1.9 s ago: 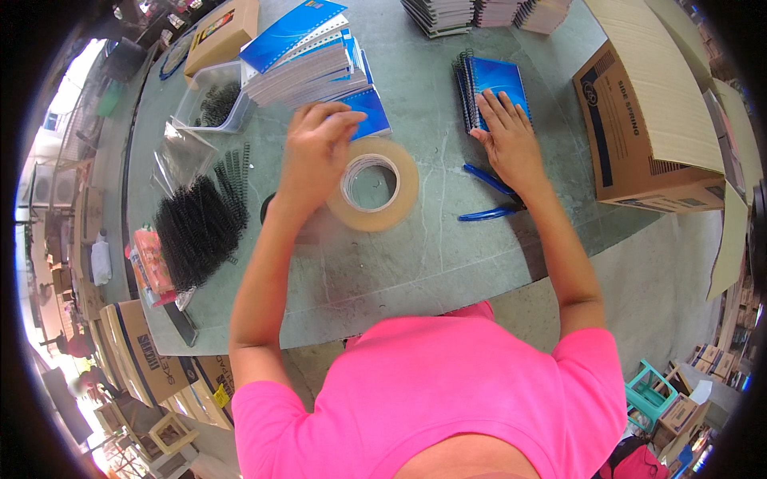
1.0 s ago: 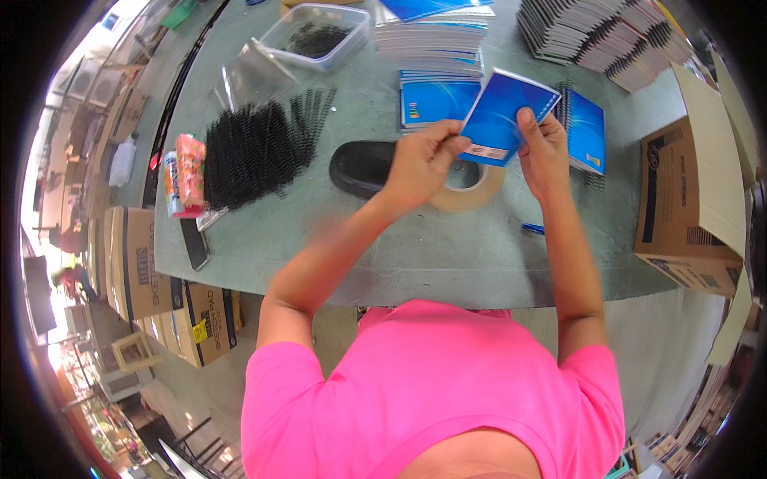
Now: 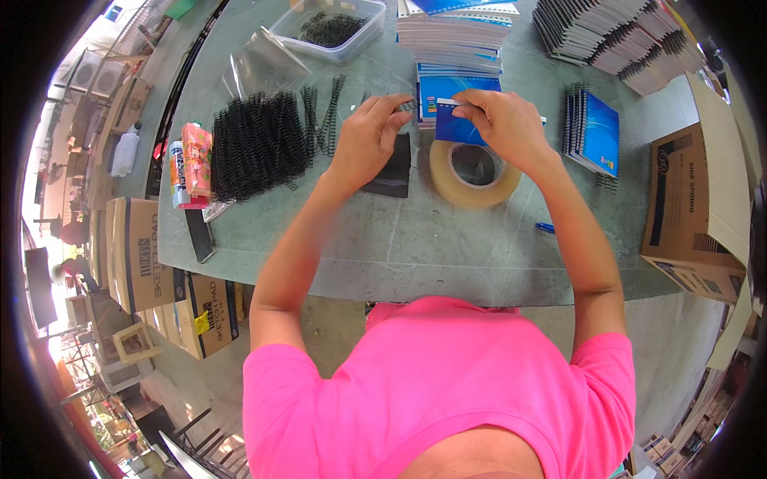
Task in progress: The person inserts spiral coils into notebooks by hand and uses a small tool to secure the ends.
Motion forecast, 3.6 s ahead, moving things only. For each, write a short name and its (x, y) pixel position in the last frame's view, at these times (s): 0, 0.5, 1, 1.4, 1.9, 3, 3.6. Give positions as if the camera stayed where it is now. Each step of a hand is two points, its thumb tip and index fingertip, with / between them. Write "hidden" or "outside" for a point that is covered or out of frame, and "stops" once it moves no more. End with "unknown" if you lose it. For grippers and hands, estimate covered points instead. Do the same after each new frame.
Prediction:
blue notebook: (477, 125) (475, 127) (469, 127) (480, 130) (482, 127) (494, 130) (479, 121)
black rubber pad: (388, 171) (388, 171) (388, 171) (388, 171) (388, 171) (388, 163) (416, 113)
black spiral coil: (395, 110) (380, 132) (399, 108) (396, 112) (401, 102) (423, 126) hidden
left hand: (405, 117)/(406, 104) (423, 120)/(417, 111) (415, 110)/(407, 92) (407, 119)/(403, 110) (411, 115)/(406, 100) (373, 149)/(380, 117) (389, 128)/(384, 87)
right hand: (456, 113)/(454, 102) (452, 114)/(447, 106) (445, 120)/(440, 112) (435, 121)/(439, 109) (444, 108)/(450, 96) (518, 131)/(518, 118) (489, 120)/(487, 109)

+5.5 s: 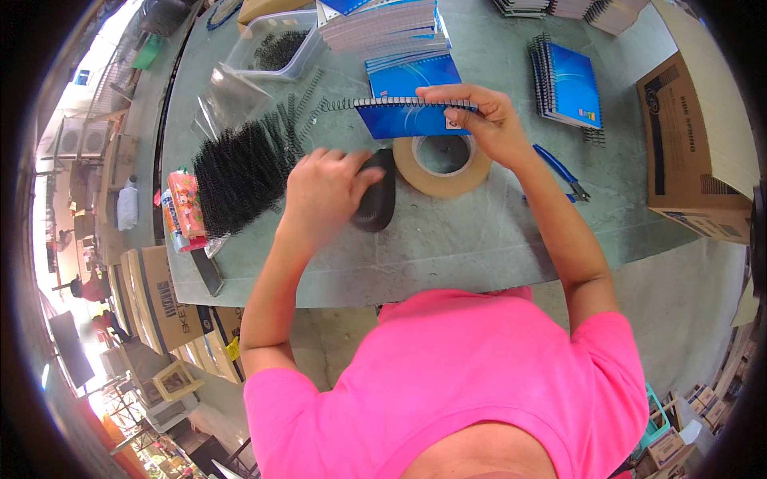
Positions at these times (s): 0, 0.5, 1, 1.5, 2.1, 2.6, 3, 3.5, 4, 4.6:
blue notebook: (415, 119) (429, 119) (387, 121) (525, 68) (570, 81) stops
blue notebook: (411, 79) (411, 79) (411, 79) (411, 79) (411, 79) (418, 81) (435, 82) (449, 125) (433, 123) (420, 122)
black rubber pad: (374, 192) (376, 197) (376, 197) (376, 197) (373, 189) (349, 180) (334, 186) stops
black spiral coil: (389, 103) (374, 112) (376, 108) (559, 74) (547, 78) stops
left hand: (374, 178)/(367, 149) (454, 117)/(451, 96) (466, 118)/(473, 103) (521, 161)/(529, 120) (357, 182)/(348, 156) (330, 168)/(323, 151) (437, 121)/(423, 101) (431, 136)/(426, 115) (433, 139)/(425, 121) (320, 108)/(317, 107)
right hand: (441, 109)/(428, 97) (448, 127)/(445, 123) (453, 127)/(450, 122) (539, 86)/(535, 75) (583, 81)/(592, 70) (449, 75)/(462, 73) (451, 112)/(467, 91) (463, 141)/(473, 105) (445, 126)/(454, 71) (424, 119)/(422, 110)

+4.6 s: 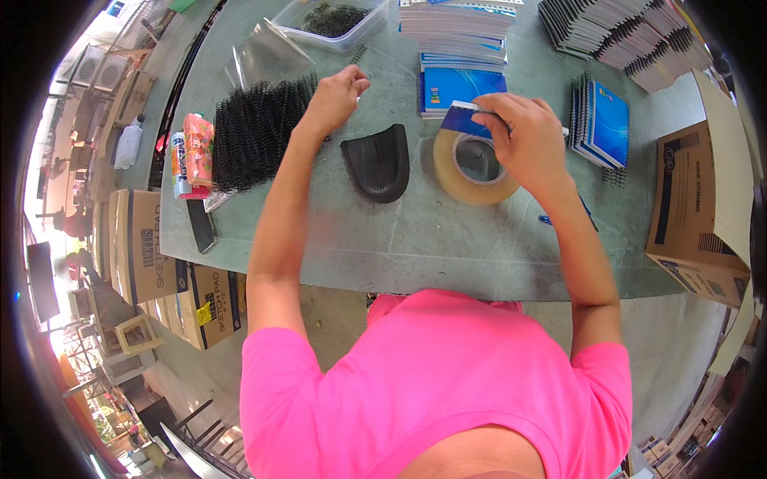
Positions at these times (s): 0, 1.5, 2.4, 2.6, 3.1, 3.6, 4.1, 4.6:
blue notebook: (485, 122) (481, 128) (479, 105) (488, 111) (483, 120) (491, 123) (503, 130) (462, 122)
black rubber pad: (378, 163) (378, 163) (373, 150) (362, 138) (412, 90) (448, 83) (489, 85) (396, 207)
black spiral coil: (352, 66) (405, 98) (408, 58) (395, 75) (434, 91) (472, 110) (459, 113) (444, 116)
left hand: (368, 85)/(364, 83) (414, 104)/(405, 90) (355, 150)/(338, 125) (354, 149)/(345, 127) (403, 96)/(412, 60) (425, 79)/(437, 45) (463, 89)/(489, 61) (426, 165)/(429, 142)
right hand: (477, 122)/(477, 114) (447, 112)/(453, 97) (491, 104)/(494, 95) (497, 107)/(496, 96) (484, 117)/(481, 104) (479, 125)/(477, 111) (475, 137)/(470, 120) (481, 126)/(471, 109)

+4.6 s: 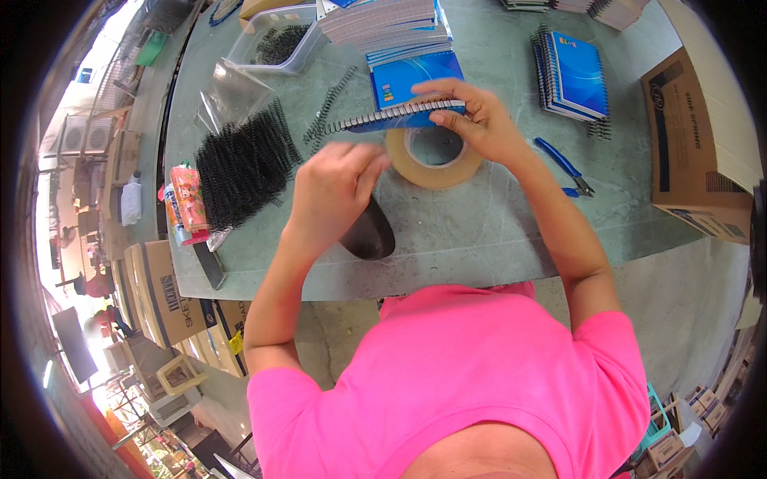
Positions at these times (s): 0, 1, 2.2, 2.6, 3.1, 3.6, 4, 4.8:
blue notebook: (401, 117) (449, 113) (605, 42) (579, 67) stops
blue notebook: (413, 77) (413, 77) (413, 77) (413, 77) (413, 77) (411, 80) (491, 59) (413, 110)
black spiral coil: (389, 115) (395, 111) (594, 49) (553, 66) stops
black spiral coil: hidden hidden hidden hidden hidden hidden (312, 137) (330, 107)
left hand: (385, 168)/(382, 144) (451, 111)/(440, 95) (406, 94)/(397, 51) (373, 104)/(379, 81) (374, 113)/(382, 96) (375, 96)/(377, 89) (436, 101)/(438, 99) (320, 132)/(319, 119)
right hand: (431, 114)/(417, 98) (466, 113)/(461, 108) (575, 90)/(581, 57) (552, 101)/(554, 70) (551, 104)/(559, 71) (556, 101)/(562, 66) (506, 74)/(506, 49) (409, 123)/(415, 97)

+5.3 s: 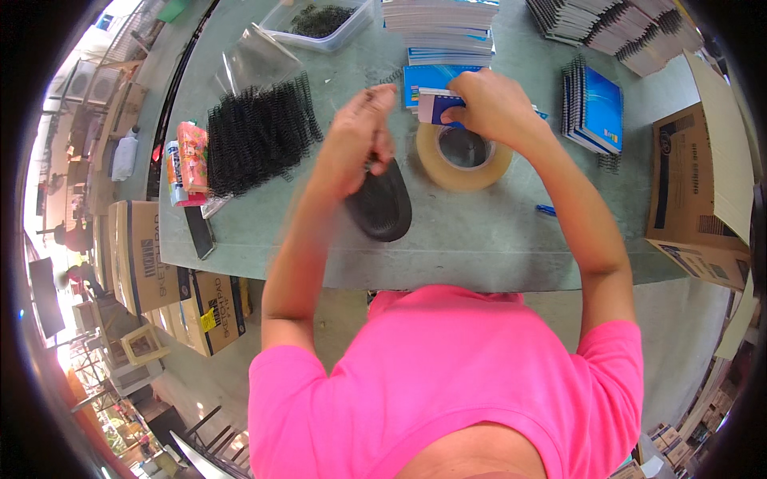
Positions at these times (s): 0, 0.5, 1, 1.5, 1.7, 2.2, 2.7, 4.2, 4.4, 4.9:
blue notebook: (470, 110) (470, 111) (469, 116) (466, 116) (467, 118) (480, 115) (466, 121) (469, 118) (469, 117) (457, 119)
black rubber pad: (381, 201) (381, 201) (381, 201) (381, 201) (381, 201) (381, 201) (369, 101) (377, 183) stops
black spiral coil: (379, 86) (375, 112) (371, 140) (374, 109) (388, 108) (405, 103) hidden (397, 109) (395, 106) (370, 114)
left hand: (402, 122)/(400, 102) (425, 127)/(419, 108) (419, 119)/(409, 112) (407, 113)/(402, 93) (408, 116)/(401, 91) (413, 148)/(405, 126) (358, 106)/(356, 82) (419, 106)/(409, 101) (426, 105)/(414, 97) (374, 182)/(371, 143)
right hand: (444, 122)/(453, 105) (443, 121)/(450, 104) (442, 116)/(437, 103) (441, 114)/(444, 105) (425, 102)/(432, 93) (433, 107)/(433, 88) (482, 115)/(476, 101) (480, 121)/(471, 106) (478, 122)/(471, 106) (470, 110)/(465, 102)

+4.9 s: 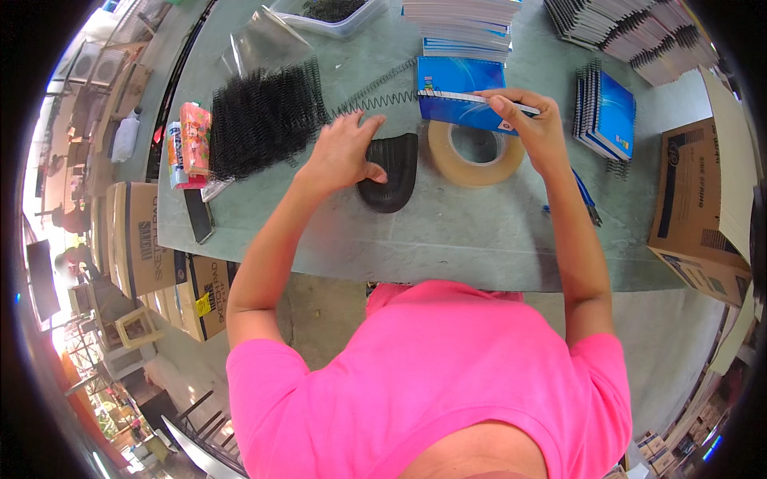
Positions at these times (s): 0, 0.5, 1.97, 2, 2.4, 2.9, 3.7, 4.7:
black rubber pad: (388, 172) (388, 176) (421, 145) (430, 167) (384, 173) (384, 173) (384, 173) (433, 88)
black spiral coil: (389, 99) (405, 94) (391, 98) (390, 97) (416, 104) (400, 102) (393, 96) (468, 98)
left hand: (385, 170)/(384, 130) (435, 105)/(429, 85) (411, 151)/(437, 126) (414, 167)/(437, 145) (414, 119)/(414, 97) (406, 102)/(403, 82) (396, 162)/(385, 132) (421, 93)/(451, 63)
right hand: (488, 105)/(484, 96) (481, 103)/(479, 98) (481, 106)/(478, 101) (481, 106)/(478, 102) (463, 122)/(445, 98) (442, 108)/(444, 100) (444, 96)/(446, 86) (486, 112)/(480, 94)

